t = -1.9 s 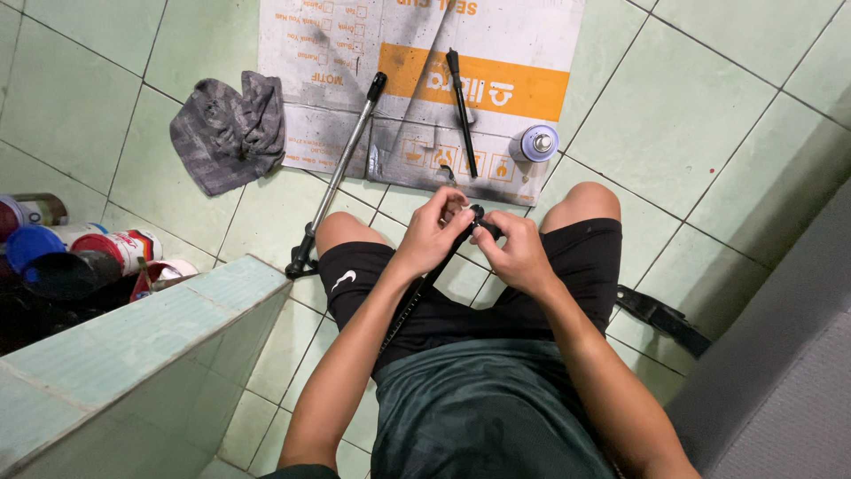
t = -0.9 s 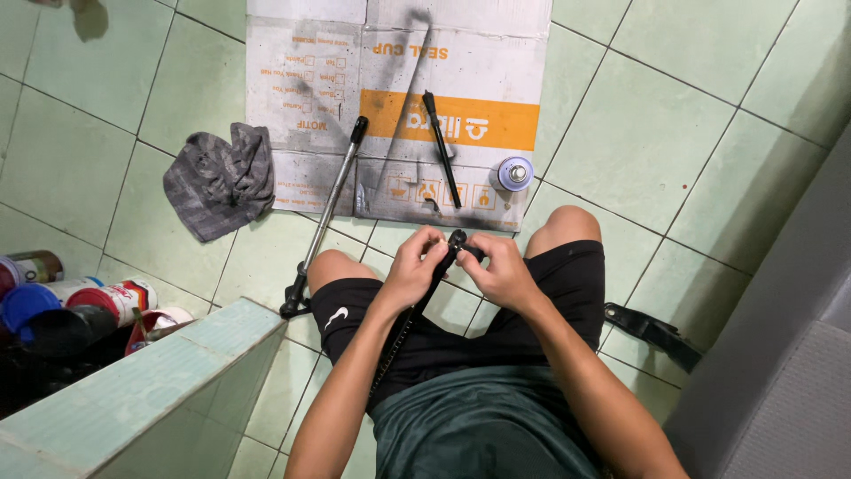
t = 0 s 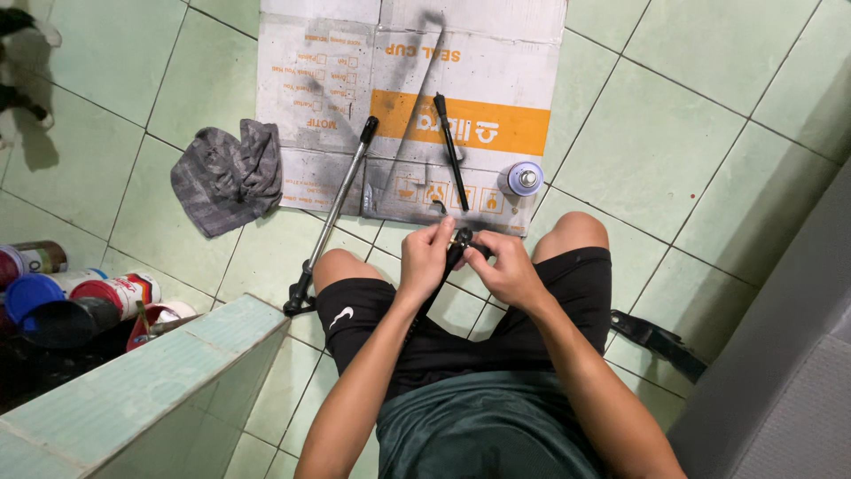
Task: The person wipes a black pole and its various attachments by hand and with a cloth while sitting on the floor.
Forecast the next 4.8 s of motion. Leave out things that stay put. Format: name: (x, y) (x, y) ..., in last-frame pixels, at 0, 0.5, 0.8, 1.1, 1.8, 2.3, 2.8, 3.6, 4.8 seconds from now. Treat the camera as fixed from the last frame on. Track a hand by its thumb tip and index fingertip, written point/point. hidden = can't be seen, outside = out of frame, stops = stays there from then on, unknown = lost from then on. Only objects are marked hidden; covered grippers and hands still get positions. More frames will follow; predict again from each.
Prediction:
long black pole section with white markings: (425, 306) (423, 306) (409, 297) (396, 264) (402, 221) (390, 234) (446, 265) (456, 278) (463, 284)
blue spray can: (521, 178) (521, 178) (521, 178) (521, 178) (521, 178) (524, 171) (540, 198) (570, 198) (583, 194)
small black clamp piece: (481, 249) (482, 245) (486, 237) (467, 210) (435, 166) stops
left hand: (448, 221)/(453, 254) (441, 217)/(447, 238) (426, 215)/(438, 228) (406, 188)/(410, 193) (410, 172)/(411, 170) (414, 179)/(420, 172) (466, 189)/(480, 171) (491, 180)/(506, 176) (502, 186)/(513, 186)
right hand: (461, 248)/(470, 258) (462, 244)/(468, 255) (469, 232)/(473, 242) (470, 205)/(468, 213) (454, 196)/(459, 190) (500, 176)/(564, 155) (539, 180)/(585, 133) (545, 211)/(563, 174) (554, 206)/(577, 165)

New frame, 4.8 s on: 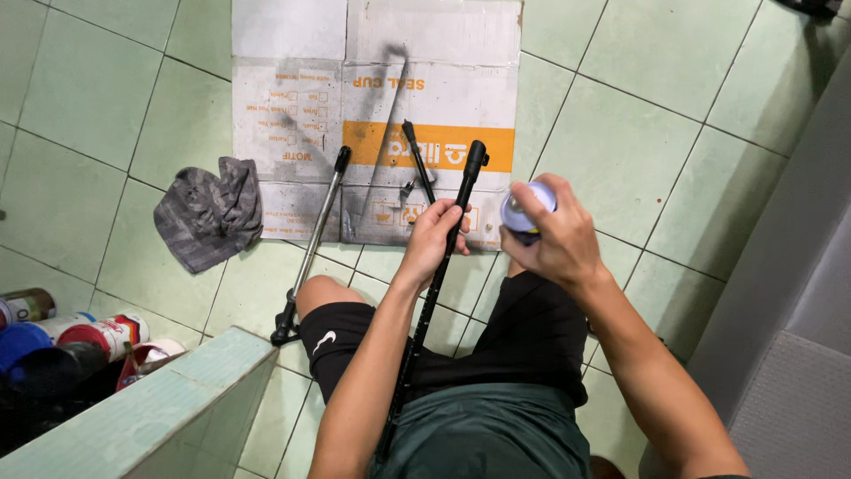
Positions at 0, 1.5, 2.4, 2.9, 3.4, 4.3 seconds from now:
long black pole section with white markings: (429, 303) (430, 301) (425, 300) (425, 294) (413, 245) (402, 229)
blue spray can: (527, 212) (522, 221) (519, 217) (524, 209) (494, 190) (497, 196)
left hand: (458, 208)/(469, 206) (474, 221)/(452, 213) (464, 217)/(445, 211) (457, 213)/(446, 211) (404, 150)/(417, 153) (334, 161)/(344, 162)
right hand: (503, 225)/(515, 186) (497, 239)/(505, 197) (491, 230)/(505, 189) (499, 212)/(547, 159) (480, 203)/(501, 154) (462, 292)/(452, 283)

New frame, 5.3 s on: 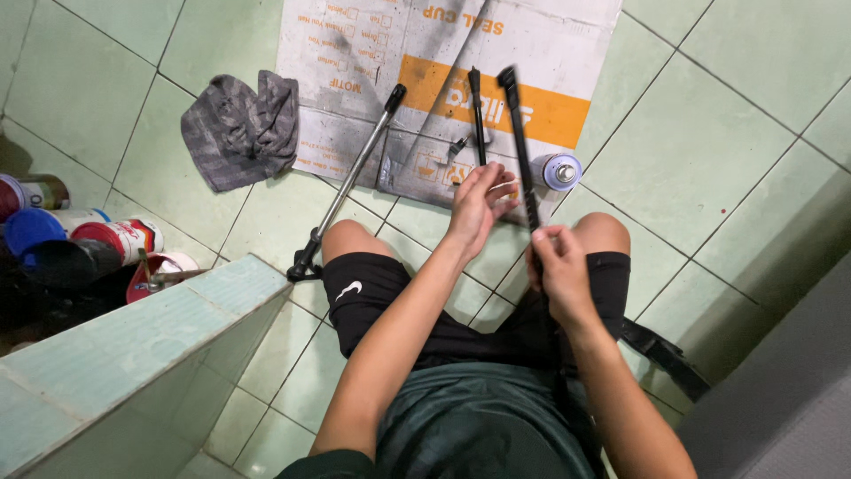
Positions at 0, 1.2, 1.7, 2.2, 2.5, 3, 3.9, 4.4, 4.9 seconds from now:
long black pole section with white markings: (532, 213) (418, 75) (422, 94) (418, 108) (412, 113) stops
short black pole section with tip: (479, 126) (479, 126) (479, 126) (477, 114) (479, 106) (494, 130) (512, 159) (513, 205) (509, 207)
blue spray can: (557, 173) (557, 173) (557, 173) (557, 173) (557, 173) (557, 173) (557, 211) (562, 232) (575, 222)
left hand: (496, 164)/(501, 169) (414, 113)/(404, 102) (409, 127)/(402, 120) (407, 142)/(396, 132) (437, 142)/(423, 133) (482, 168)/(483, 159) (487, 187)/(494, 183) (478, 215)/(491, 211) (481, 217)/(488, 212)
right hand: (536, 232)/(536, 234) (500, 199)/(504, 191) (485, 201)/(493, 199) (482, 184)/(494, 181) (473, 181)/(477, 183) (493, 221)/(513, 222) (545, 212)/(600, 166) (539, 243)/(555, 216) (552, 238)/(573, 206)

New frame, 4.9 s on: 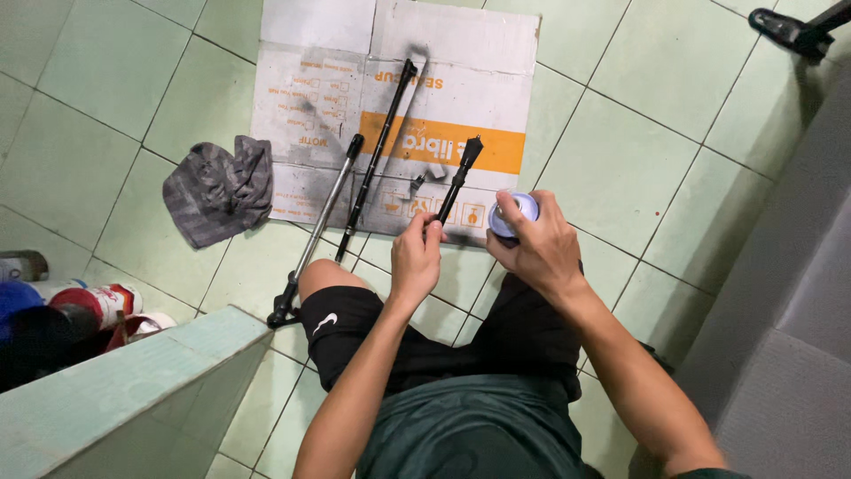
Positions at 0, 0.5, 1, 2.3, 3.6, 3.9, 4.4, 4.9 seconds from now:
short black pole section with tip: (448, 202) (446, 204) (435, 199) (437, 207) (428, 218) (426, 219) (436, 211) (442, 216)
blue spray can: (512, 217) (509, 217) (497, 228) (513, 212) (520, 215) (517, 225) (519, 226) (532, 201)
left hand: (433, 223)/(439, 221) (441, 226)/(432, 221) (429, 222)/(428, 219) (435, 226)/(424, 221) (429, 235)/(415, 225) (429, 232)/(415, 222) (424, 226)/(433, 239) (422, 228)/(437, 237)
right hand: (492, 229)/(499, 195) (488, 228)/(494, 198) (480, 244)/(477, 214) (491, 225)/(495, 192) (499, 227)/(502, 192) (495, 243)/(496, 204) (496, 242)/(498, 205) (509, 214)/(521, 174)

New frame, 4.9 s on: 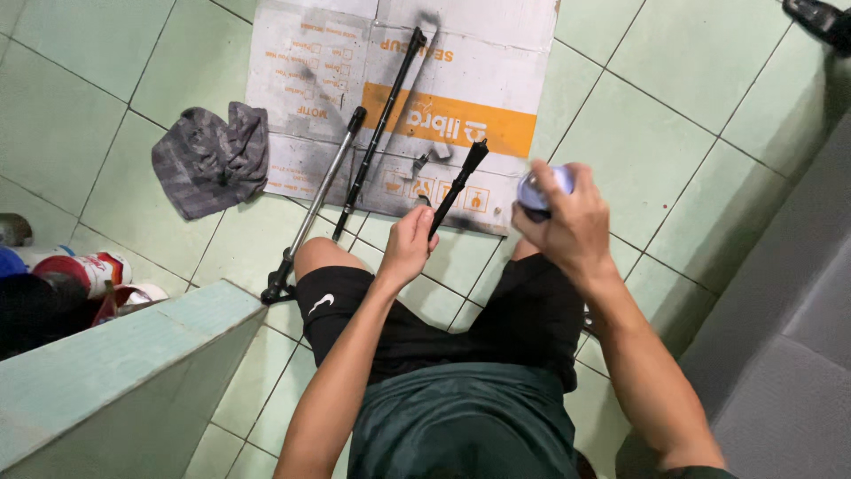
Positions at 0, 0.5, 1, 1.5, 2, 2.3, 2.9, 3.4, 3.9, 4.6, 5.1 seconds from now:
long black pole section with white markings: (378, 133) (378, 133) (378, 133) (378, 133) (378, 133) (378, 133) (381, 130) (371, 148) (359, 265) (361, 277) (355, 282)
short black pole section with tip: (447, 202) (443, 222) (426, 216) (440, 213) (455, 209) (469, 197) (460, 185) (501, 117) (510, 97) (511, 102) (508, 113)
blue spray can: (543, 192) (523, 184) (512, 166) stops
left hand: (425, 213)/(440, 223) (437, 217)/(450, 222) (423, 205)/(441, 209) (436, 204)/(448, 209) (432, 213)/(443, 215) (377, 197)/(370, 196) (386, 155)/(370, 143) (352, 158)/(354, 164) (333, 288)/(338, 285) (337, 299)/(343, 298) (330, 300)/(330, 298)
right hand: (518, 204)/(536, 163) (507, 195)/(553, 145) (500, 181)/(536, 138) (454, 245)/(449, 245) (448, 249)/(447, 259) (462, 238)/(466, 247) (454, 220)/(467, 226) (475, 155)/(477, 167) (481, 127)/(473, 128) (467, 144)/(463, 144) (460, 157)/(465, 165)

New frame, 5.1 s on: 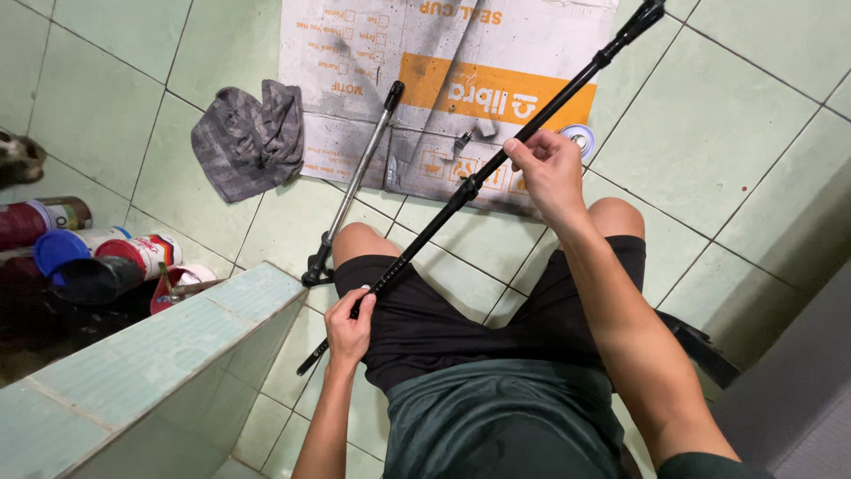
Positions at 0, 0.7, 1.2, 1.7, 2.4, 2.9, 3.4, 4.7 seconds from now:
long black pole section with white markings: (394, 271) (391, 271) (273, 263) (334, 271) (614, 82) (653, 122) (654, 268) (505, 200)
short black pole section with tip: (569, 90) (535, 115) (437, 116) (504, 149) (512, 137) (508, 130) (515, 150) (518, 43)
silver pole with black ends: (356, 181) (356, 181) (356, 181) (356, 181) (356, 181) (356, 181) (353, 184) (349, 312)
left hand: (369, 294)/(369, 291) (367, 299)/(365, 296) (266, 269)/(245, 280) (358, 261)/(336, 269) (516, 254)/(518, 253) (421, 215)/(413, 198) (367, 174)/(350, 158) (345, 310)/(347, 281)
right hand: (510, 143)/(515, 151) (592, 132)/(609, 105) (520, 223)/(525, 209) (444, 233)/(443, 202) (518, 125)/(532, 116) (535, 126)/(543, 118) (563, 191)/(570, 186) (510, 106)/(509, 84)

